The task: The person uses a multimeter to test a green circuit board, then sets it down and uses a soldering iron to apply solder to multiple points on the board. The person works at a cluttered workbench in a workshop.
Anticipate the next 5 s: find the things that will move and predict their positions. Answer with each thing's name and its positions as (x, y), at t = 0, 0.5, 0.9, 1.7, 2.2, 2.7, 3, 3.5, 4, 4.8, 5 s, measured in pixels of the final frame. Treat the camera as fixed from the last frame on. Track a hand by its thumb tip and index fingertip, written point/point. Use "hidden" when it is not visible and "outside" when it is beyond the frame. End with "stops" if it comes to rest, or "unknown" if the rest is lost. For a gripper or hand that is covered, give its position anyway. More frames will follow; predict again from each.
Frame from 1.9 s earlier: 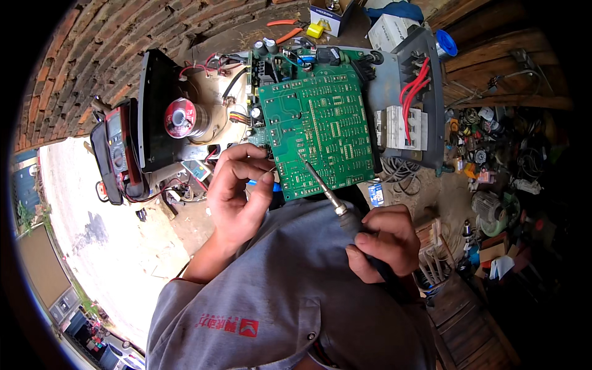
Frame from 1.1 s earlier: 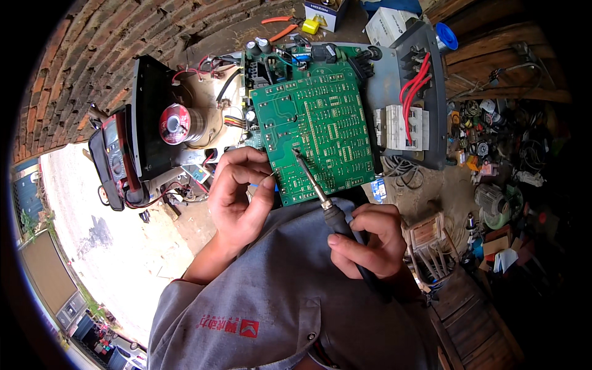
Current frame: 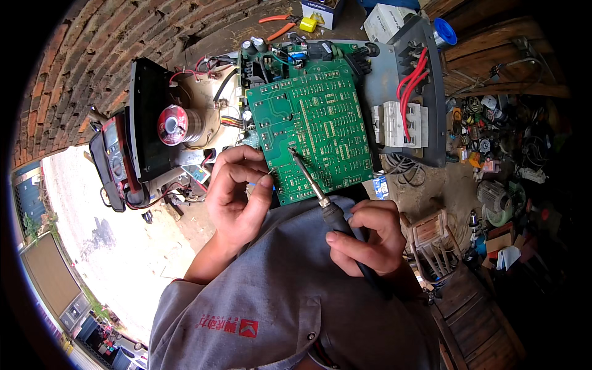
soldering iron with black handle: (333, 216) (332, 215) (332, 215) (344, 224) (362, 215) (346, 208) (345, 209) (344, 209) (343, 209) (389, 208) (377, 200)
right hand: (334, 239)/(329, 236) (333, 240)/(328, 237) (333, 239)/(328, 237) (340, 246)/(344, 245) (363, 237)/(376, 219) (349, 228)/(362, 213) (347, 228)/(359, 214) (345, 229)/(358, 214) (345, 230)/(357, 214) (393, 236)/(411, 215) (382, 229)/(395, 214)

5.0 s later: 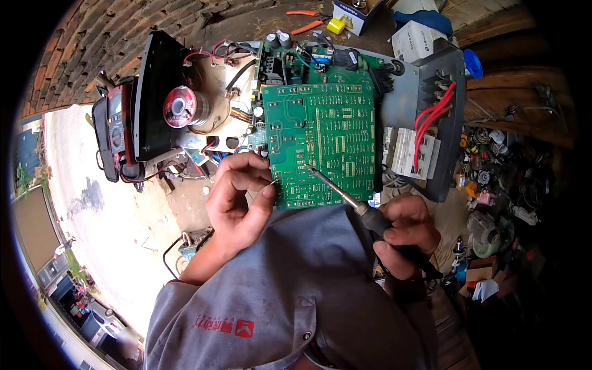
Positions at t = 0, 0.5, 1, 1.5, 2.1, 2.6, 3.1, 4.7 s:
soldering iron with black handle: (374, 219) (364, 214) (364, 210) (368, 205) stops
right hand: (372, 247)/(389, 237) (370, 242)/(373, 235) (371, 238)/(375, 234) (374, 233)/(380, 223) (373, 232)/(379, 226) (373, 233)/(379, 225) (374, 232)/(380, 225) (375, 232)/(381, 220)

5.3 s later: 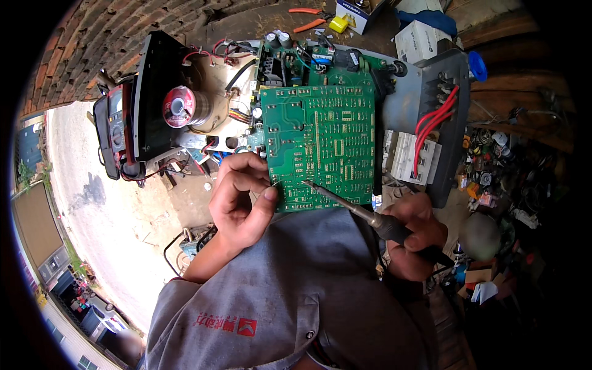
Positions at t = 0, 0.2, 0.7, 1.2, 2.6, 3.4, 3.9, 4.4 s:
soldering iron with black handle: (390, 228) (436, 238) (437, 215) (395, 216) (353, 211) (333, 226) (336, 224) (343, 230)
short piece of solder wire: (274, 185) (272, 181) (263, 172) (261, 180) (263, 170) stops
left hand: (273, 190)/(265, 189) (270, 188)/(262, 187) (260, 187)/(253, 187) (252, 192)/(249, 190) (277, 186)/(259, 186) stops
right hand: (396, 251)/(405, 231) (428, 264)/(448, 246) (450, 250)/(458, 215) (394, 242)/(410, 229) (357, 235)/(360, 228) (332, 246)/(336, 243) (334, 244)/(339, 243) (338, 251)/(361, 240)

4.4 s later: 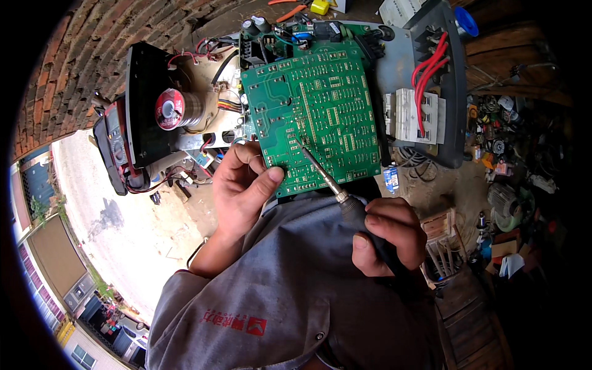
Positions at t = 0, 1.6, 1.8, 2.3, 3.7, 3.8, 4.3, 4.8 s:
soldering iron with black handle: (352, 210) (387, 211) (397, 193) (372, 167) (295, 240) (287, 235) (278, 221) (276, 220)
short piece of solder wire: (257, 156) (258, 150) (239, 144) (275, 88) (263, 108) (261, 116) (267, 120) (273, 120)
left hand: (279, 175)/(259, 176) (264, 167)/(258, 165) (218, 149)/(226, 145) (255, 85)/(258, 86) (250, 97)/(238, 81) (244, 107)/(231, 92) (248, 117)/(235, 107) (253, 118)/(239, 109)
right hand: (351, 235)/(373, 219) (384, 241)/(407, 219) (369, 230)/(393, 220) (337, 184)/(346, 184) (276, 256)/(306, 257) (273, 250)/(299, 252) (266, 236)/(288, 237) (264, 235)/(288, 237)

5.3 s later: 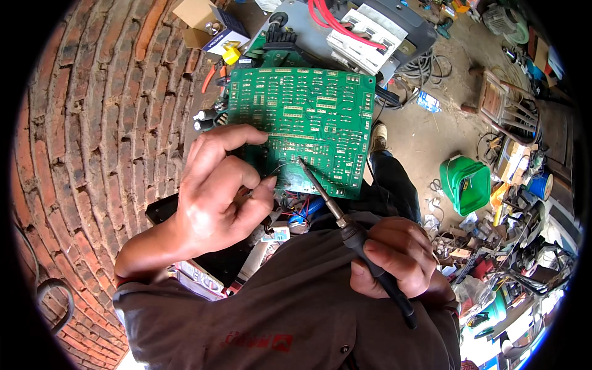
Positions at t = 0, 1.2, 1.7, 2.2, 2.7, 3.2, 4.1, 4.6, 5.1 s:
soldering iron with black handle: (352, 235) (350, 236) (349, 237) (347, 237) (362, 245) (351, 235) (350, 237) (369, 253) (377, 245)
right hand: (354, 254)/(371, 242) (352, 256)/(367, 244) (352, 257)/(366, 246) (350, 258)/(364, 246) (362, 265)/(381, 250) (353, 257)/(370, 242) (353, 258)/(367, 244) (366, 274)/(383, 262) (375, 269)/(397, 253)

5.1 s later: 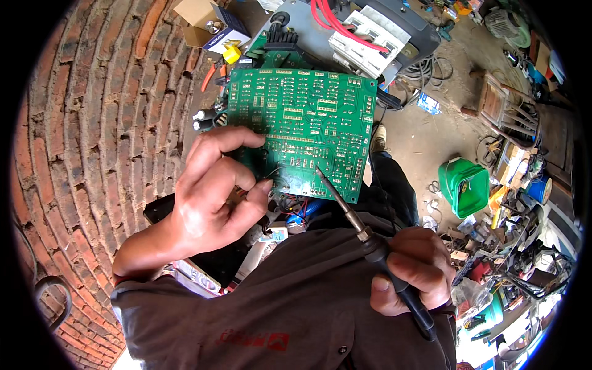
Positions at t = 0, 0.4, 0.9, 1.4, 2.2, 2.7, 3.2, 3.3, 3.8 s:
soldering iron with black handle: (375, 248) (356, 245) (346, 244) (344, 245) (342, 244) (357, 258) (392, 256) (412, 253) (488, 63)
green circuit board: (300, 131) (301, 132) (304, 130) (307, 128) (304, 128) (304, 128) (299, 131) (301, 131) (284, 144)
left hand: (261, 184)/(242, 190) (259, 185)/(240, 191) (260, 185)/(237, 188) (267, 179)/(245, 182) (267, 177)/(245, 181) (264, 177)/(245, 180) (256, 185)/(236, 186) (256, 186)/(234, 186) (270, 240)/(256, 235)
right hand: (372, 272)/(395, 257) (358, 265)/(372, 252) (345, 266)/(361, 255) (342, 267)/(356, 256) (341, 266)/(356, 255) (351, 277)/(370, 269) (381, 283)/(410, 265) (399, 283)/(430, 263) (478, 84)/(486, 65)

